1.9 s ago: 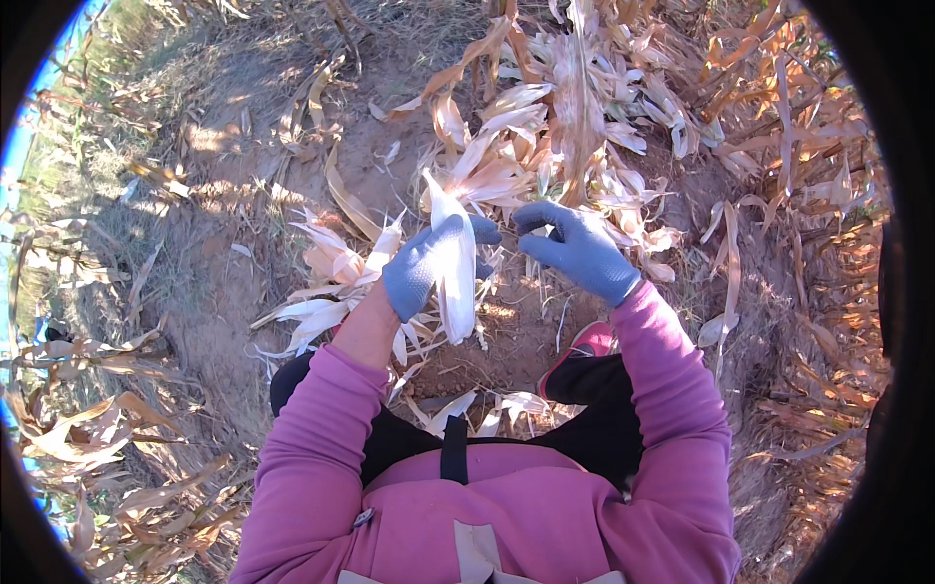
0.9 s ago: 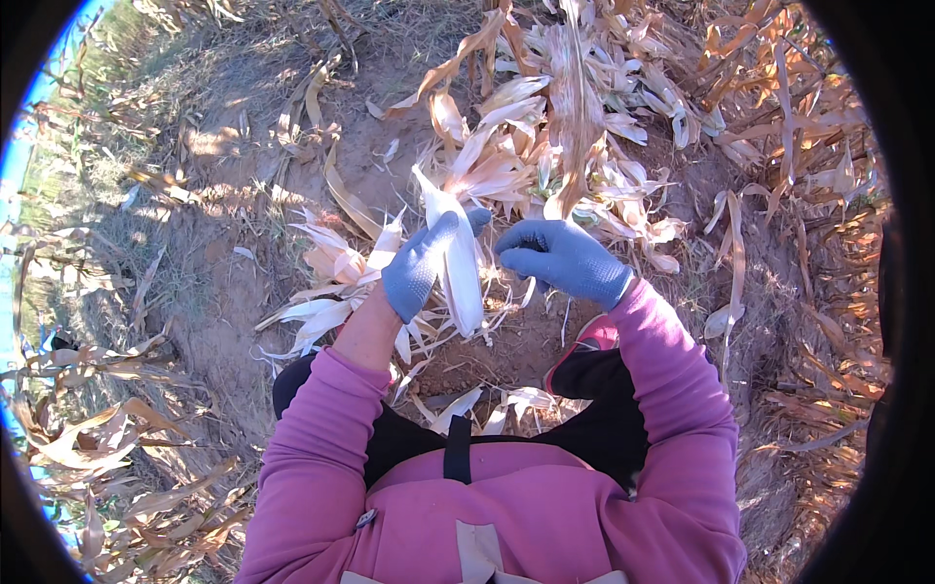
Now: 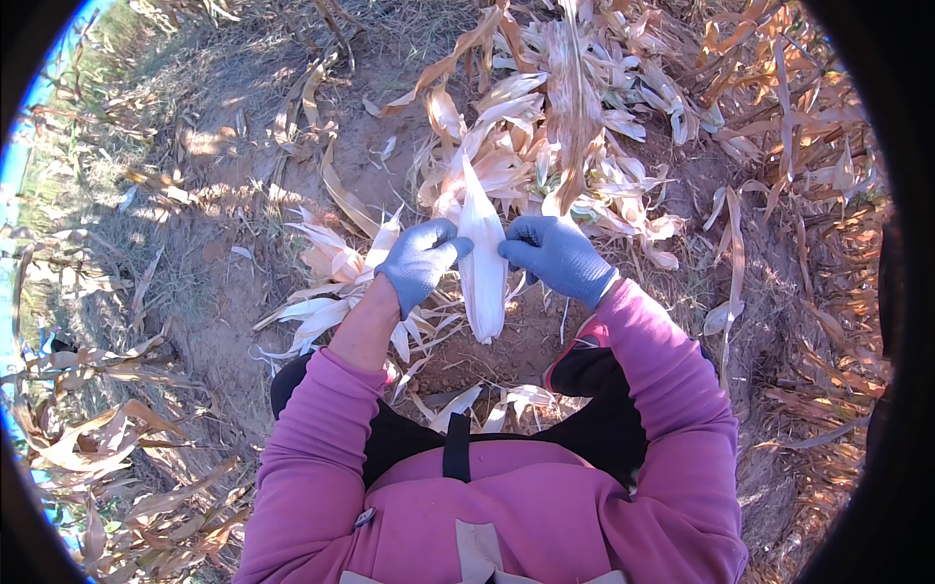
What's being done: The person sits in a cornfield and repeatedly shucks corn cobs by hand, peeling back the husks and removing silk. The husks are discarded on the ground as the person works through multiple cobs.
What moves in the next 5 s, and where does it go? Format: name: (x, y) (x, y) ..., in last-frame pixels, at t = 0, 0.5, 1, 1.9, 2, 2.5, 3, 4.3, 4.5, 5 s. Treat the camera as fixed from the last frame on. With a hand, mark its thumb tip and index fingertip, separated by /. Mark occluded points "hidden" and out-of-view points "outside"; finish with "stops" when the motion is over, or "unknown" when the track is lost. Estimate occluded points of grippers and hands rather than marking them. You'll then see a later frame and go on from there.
pale corn husk leaf: (482, 251) (476, 253) (482, 256) (488, 252) (489, 250) (477, 248) (466, 247) (476, 257) (475, 257) (448, 244)
bunch of thin husk strips: hidden hidden hidden hidden hidden hidden (514, 232) (504, 233) (502, 233) (540, 222)
left hand: (470, 247)/(460, 253) (467, 249)/(451, 253) (472, 257)/(453, 257) (487, 257)/(485, 245) (496, 262)/(494, 247) (487, 256)/(489, 243) (475, 243)/(477, 234) (487, 261)/(487, 253) (486, 263)/(487, 253) (460, 236)/(461, 235)
right hand: (504, 251)/(509, 253) (505, 240)/(503, 242) (506, 253)/(510, 253) (508, 246)/(515, 252) (508, 247)/(515, 249) (503, 255)/(508, 255) (527, 232)/(534, 232) (496, 265)/(497, 260) (494, 266)/(496, 260) (539, 231)/(545, 230)

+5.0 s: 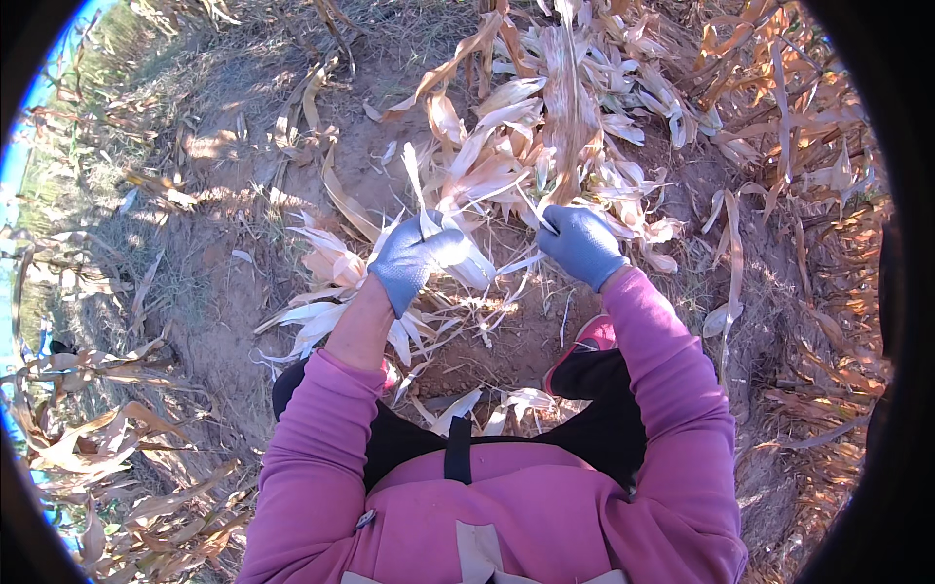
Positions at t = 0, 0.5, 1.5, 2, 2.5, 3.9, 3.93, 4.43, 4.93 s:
pale corn husk leaf: (450, 248) (472, 264) (471, 262) (465, 257) (476, 267) (438, 245) (442, 248) (473, 266) (479, 226)
bunch of thin husk strips: (541, 226) (507, 236) (519, 240) (535, 218) (498, 241) (556, 224) (552, 224) (502, 259) (501, 248)
left hand: (462, 240)/(462, 239) (481, 258)/(486, 249) (483, 270)/(487, 264) (468, 248)/(470, 243) (481, 255)/(484, 248) (434, 231)/(433, 224) (437, 233)/(437, 227) (481, 256)/(485, 257) (467, 246)/(474, 245)
right hand: (539, 235)/(545, 234) (494, 268)/(494, 268) (516, 252)/(524, 250) (524, 235)/(525, 228) (494, 263)/(496, 255) (554, 232)/(560, 230) (548, 239)/(553, 236) (490, 278)/(491, 271) (494, 240)/(499, 254)

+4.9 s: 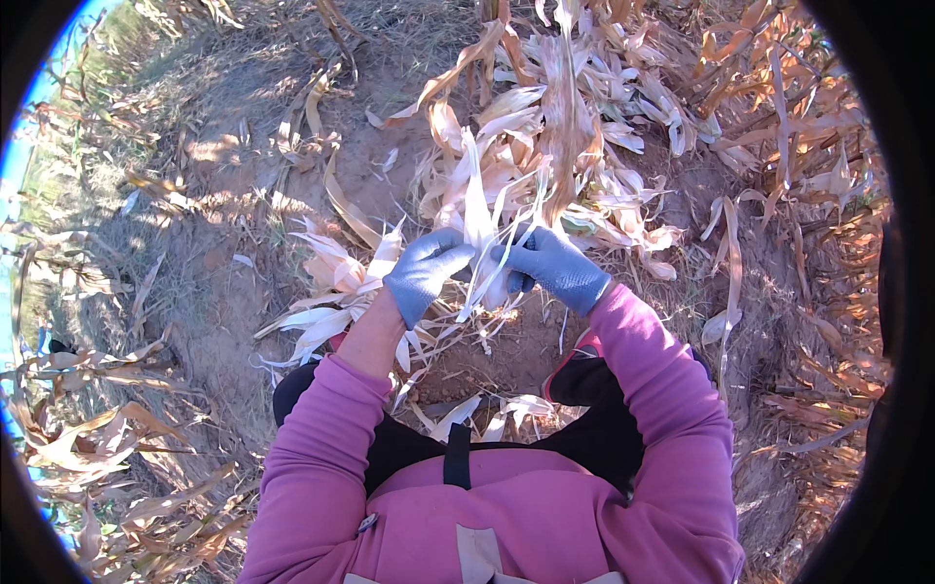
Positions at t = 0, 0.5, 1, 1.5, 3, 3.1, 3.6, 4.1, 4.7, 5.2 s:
pale corn husk leaf: (479, 234) (457, 232) (409, 214) (487, 249) (557, 179) (576, 169) (560, 175) (562, 177) (493, 243) (493, 250)
bunch of thin husk strips: (501, 255) (508, 249) (547, 238) (517, 235) (475, 260) (497, 304) hidden hidden hidden hidden
left hand: (467, 254)/(475, 252) (446, 241)/(448, 242) (404, 214)/(408, 216) (476, 261)/(489, 250) (455, 283)/(443, 282) (470, 333)/(469, 317) (487, 358)/(492, 309) (492, 326)/(510, 294) (484, 258)/(490, 255) (484, 265)/(479, 266)
right hand: (495, 247)/(499, 261) (515, 228)/(507, 246) (549, 221)/(543, 235) (506, 244)/(500, 251) (558, 205)/(557, 216) (578, 194)/(580, 207) (559, 211)/(561, 216) (562, 211)/(564, 216) (503, 269)/(504, 277) (506, 263)/(507, 267)

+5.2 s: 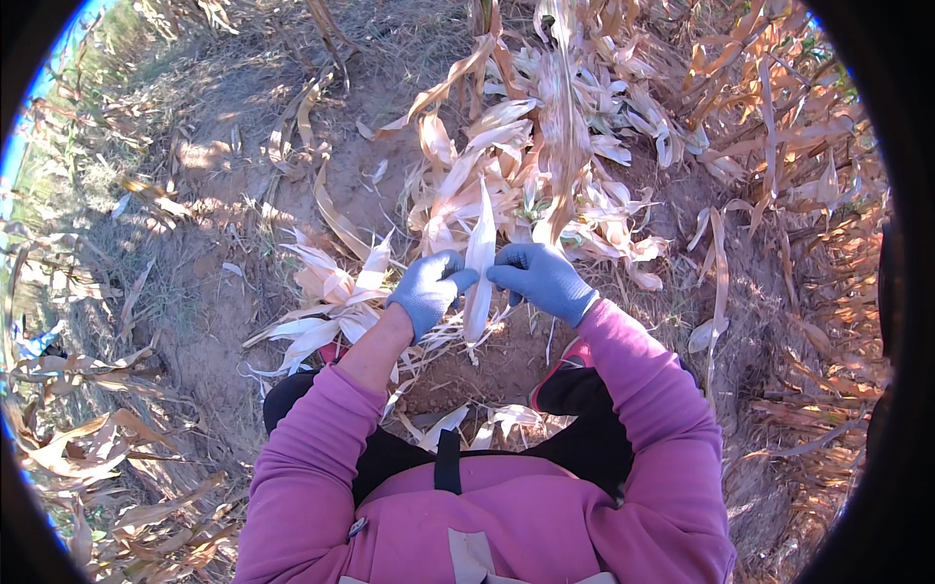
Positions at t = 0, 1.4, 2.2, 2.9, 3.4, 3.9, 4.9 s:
pale corn husk leaf: (481, 263) (425, 234) (450, 260) (472, 273) (474, 277) (452, 260) (473, 278)
left hand: (472, 277)/(467, 278) (405, 233)/(408, 242) (446, 268)/(454, 268) (459, 279)/(465, 285) (470, 287)/(463, 296) (446, 270)/(447, 278) (466, 291)/(463, 299)
right hand: (493, 275)/(494, 279) (543, 241)/(552, 242) (516, 281)/(512, 272) (486, 281)/(485, 285) (489, 286)/(498, 284) (546, 235)/(552, 235) (484, 283)/(489, 287)

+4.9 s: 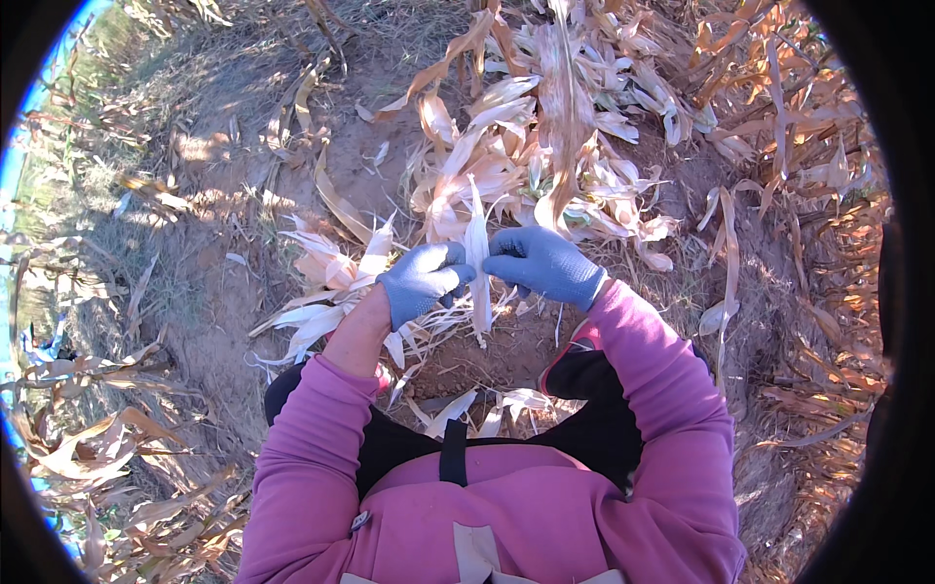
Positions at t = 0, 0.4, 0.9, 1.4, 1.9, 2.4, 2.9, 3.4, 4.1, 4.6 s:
pale corn husk leaf: (478, 260) (479, 256) (469, 259) (457, 248) (467, 249) (479, 261) (464, 251) (469, 243) stops
left hand: (470, 274)/(468, 282) (474, 279)/(469, 285) (461, 268)/(463, 273) (454, 262)/(462, 263) (463, 261)/(471, 260) (474, 261)/(491, 251) (457, 252)/(466, 250) (469, 261)/(474, 256) (470, 278)/(469, 268) (469, 273)/(472, 262)
right hand: (489, 265)/(495, 269) (492, 271)/(498, 268) (533, 232)/(539, 234) (508, 250)/(502, 242) (498, 233)/(496, 247) (505, 218)/(479, 226) (571, 172)/(565, 171) (497, 252)/(491, 236) (495, 263)/(490, 251) (530, 213)/(523, 199)

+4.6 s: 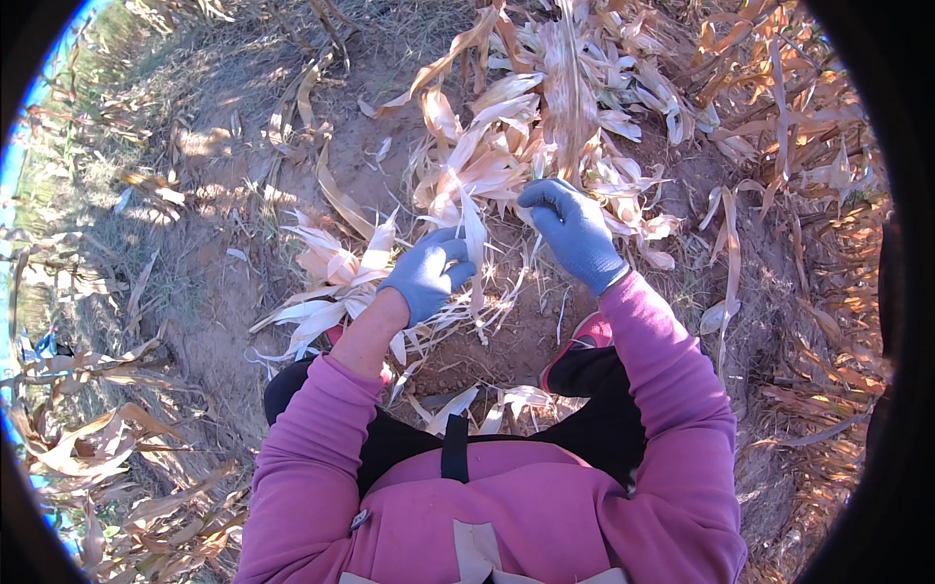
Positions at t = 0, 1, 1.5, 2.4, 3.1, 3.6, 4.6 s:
pale corn husk leaf: (475, 241) (481, 249) (481, 252) (481, 245) (487, 237) (430, 208) (474, 250)
left hand: (471, 269)/(473, 258) (480, 270)/(481, 265) (475, 265)/(472, 262) (474, 264)/(472, 260) (480, 265)/(478, 258) (429, 223)/(435, 229) (472, 257)/(473, 264)
right hand: (532, 208)/(525, 195) (493, 264)/(493, 263) (491, 264)/(495, 267) (488, 259)/(490, 261) (496, 250)/(503, 249) (563, 206)/(570, 206) (496, 261)/(493, 255)

